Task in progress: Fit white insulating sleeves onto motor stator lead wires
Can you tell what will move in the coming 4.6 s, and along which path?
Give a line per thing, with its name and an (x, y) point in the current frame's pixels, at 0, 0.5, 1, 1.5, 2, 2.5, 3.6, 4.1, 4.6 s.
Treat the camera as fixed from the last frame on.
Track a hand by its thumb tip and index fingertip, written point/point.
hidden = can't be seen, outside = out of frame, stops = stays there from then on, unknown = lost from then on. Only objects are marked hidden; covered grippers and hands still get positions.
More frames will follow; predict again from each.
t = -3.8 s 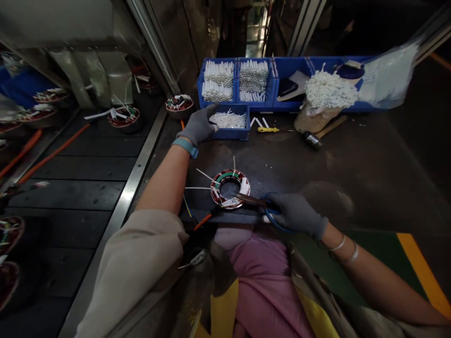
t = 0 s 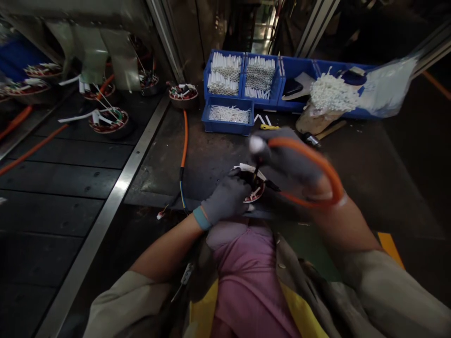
motor stator with orange cable: (248, 184) (242, 169) (246, 182) (247, 181) (248, 182) (250, 181) (251, 181) (249, 179) (176, 137)
yellow-handled pick tool: (270, 128) (270, 128) (270, 128) (269, 132) (277, 197) (262, 215) (261, 221) (257, 180) (254, 155)
left hand: (255, 206)/(249, 193) (255, 182)/(249, 175) (260, 201)/(245, 192) (252, 202)/(235, 169) (251, 199)/(234, 169) (246, 195)/(233, 170) (245, 191)/(234, 172) (261, 194)/(258, 168) (187, 150)/(176, 125)
right hand: (247, 141)/(258, 159) (252, 165)/(236, 170) (368, 185)/(370, 192) (277, 134)/(276, 128) (261, 197)/(257, 192) (245, 210)/(238, 206) (240, 214)/(233, 208) unknown

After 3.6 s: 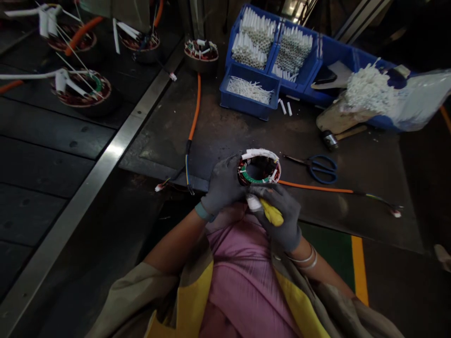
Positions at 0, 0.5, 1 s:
motor stator with orange cable: (259, 169) (258, 167) (186, 100)
yellow-handled pick tool: (270, 210) (268, 168) (267, 142)
left hand: (252, 178)/(244, 156) (269, 183)/(273, 155) (198, 119)/(189, 86)

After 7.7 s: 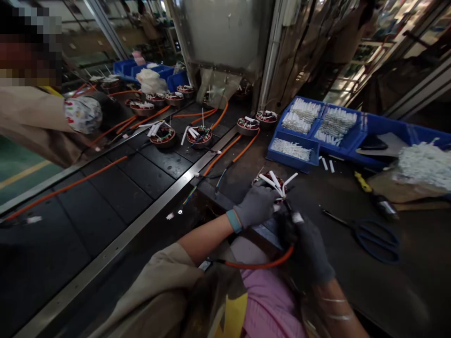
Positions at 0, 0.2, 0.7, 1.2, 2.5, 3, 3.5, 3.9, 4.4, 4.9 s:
motor stator with orange cable: (270, 190) (272, 197) (271, 198) (275, 192) hidden (278, 199) stops
white cable tie: hidden hidden hidden hidden (323, 215) (290, 231) (289, 223) (290, 220) (290, 218) (290, 215)
left hand: (278, 206)/(278, 200) (287, 214)/(282, 204) (285, 212)/(285, 211) (282, 205)/(280, 203) unknown
right hand: (288, 213)/(278, 221) (297, 220)/(293, 217) (312, 217)/(304, 210) (413, 159)/(415, 148) (340, 231)/(327, 224) (309, 259)/(298, 251) (301, 239)/(291, 231) (291, 213)/(288, 210) (285, 213)/(282, 213) (293, 216)/(287, 210)

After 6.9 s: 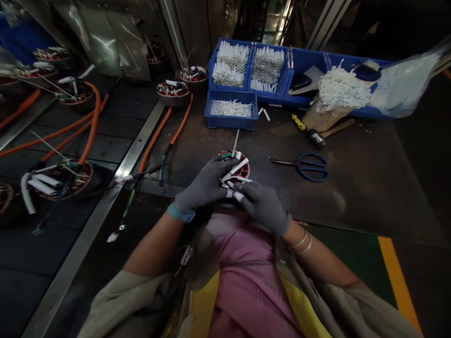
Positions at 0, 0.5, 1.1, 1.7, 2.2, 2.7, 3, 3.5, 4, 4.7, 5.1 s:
motor stator with orange cable: (234, 170) (236, 175) (231, 180) stops
white insulating sleeve: (233, 187) (250, 187) hidden hidden hidden hidden hidden hidden hidden hidden hidden
left hand: (239, 191)/(246, 163) (238, 193)/(238, 175) (175, 206)/(180, 213) (228, 191)/(231, 179) (232, 190)/(233, 182) (236, 193)/(233, 186) (234, 193)/(234, 183) (222, 192)/(226, 189) (225, 192)/(226, 186) (226, 197)/(226, 187) (228, 193)/(226, 190)
right hand: (238, 193)/(231, 188) (261, 186)/(256, 164) (244, 192)/(228, 178) (241, 194)/(232, 175) (241, 195)/(236, 177) (242, 195)/(231, 169) (254, 181)/(248, 176) (244, 181)/(239, 184) (234, 215)/(237, 211) (240, 200)/(242, 207) (240, 194)/(239, 204)

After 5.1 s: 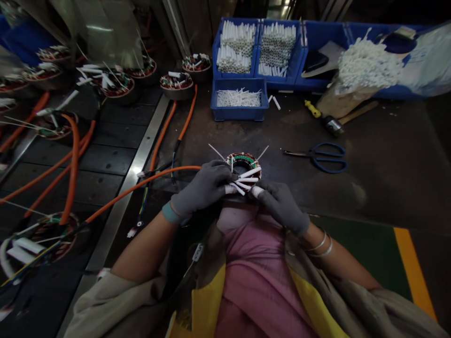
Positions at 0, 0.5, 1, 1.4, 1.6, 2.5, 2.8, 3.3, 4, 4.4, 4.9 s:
left hand: (240, 188)/(237, 184) (236, 192)/(236, 184) (242, 186)/(230, 188) (253, 188)/(249, 173) (253, 183)/(250, 176) (250, 182)/(248, 178) (254, 181)/(247, 184) (252, 178)/(249, 167) (248, 178)/(248, 172) (251, 171)/(250, 165) (250, 172)/(250, 165)
right hand: (253, 188)/(252, 199) (247, 200)/(241, 195) (252, 183)/(250, 172) (253, 183)/(244, 181) (251, 180)/(253, 171) (255, 180)/(253, 179) (255, 177)/(257, 180) (256, 175)/(259, 184) (250, 174)/(258, 178) (352, 79)/(364, 64) (360, 78)/(357, 73)

